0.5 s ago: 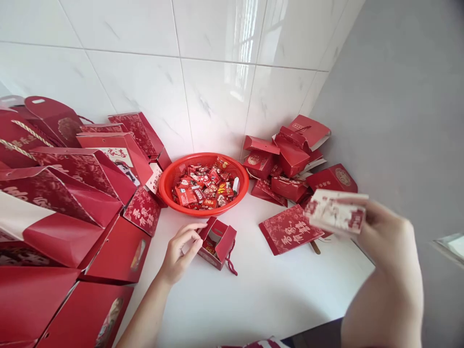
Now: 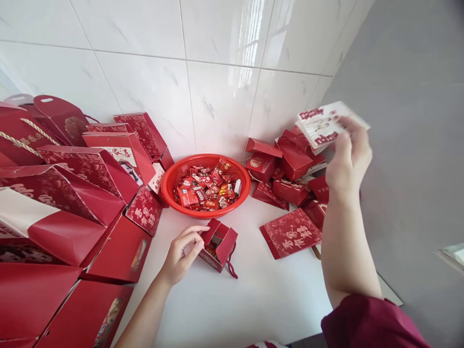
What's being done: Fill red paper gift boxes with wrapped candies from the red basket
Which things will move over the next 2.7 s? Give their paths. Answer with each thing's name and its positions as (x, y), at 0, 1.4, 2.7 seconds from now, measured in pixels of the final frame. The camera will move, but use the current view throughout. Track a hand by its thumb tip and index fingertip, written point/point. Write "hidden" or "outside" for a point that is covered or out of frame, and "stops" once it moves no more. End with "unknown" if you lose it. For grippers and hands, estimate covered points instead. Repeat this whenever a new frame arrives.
white and red folded gift box: (330, 124) (301, 129) (301, 129)
small red gift box with cord handle: (218, 245) (220, 250) (217, 258)
left hand: (201, 242)/(202, 251) (205, 246)/(209, 227) (229, 283)/(222, 240)
right hand: (351, 127)/(354, 105) (252, 245)/(241, 224) (225, 269)/(217, 252)

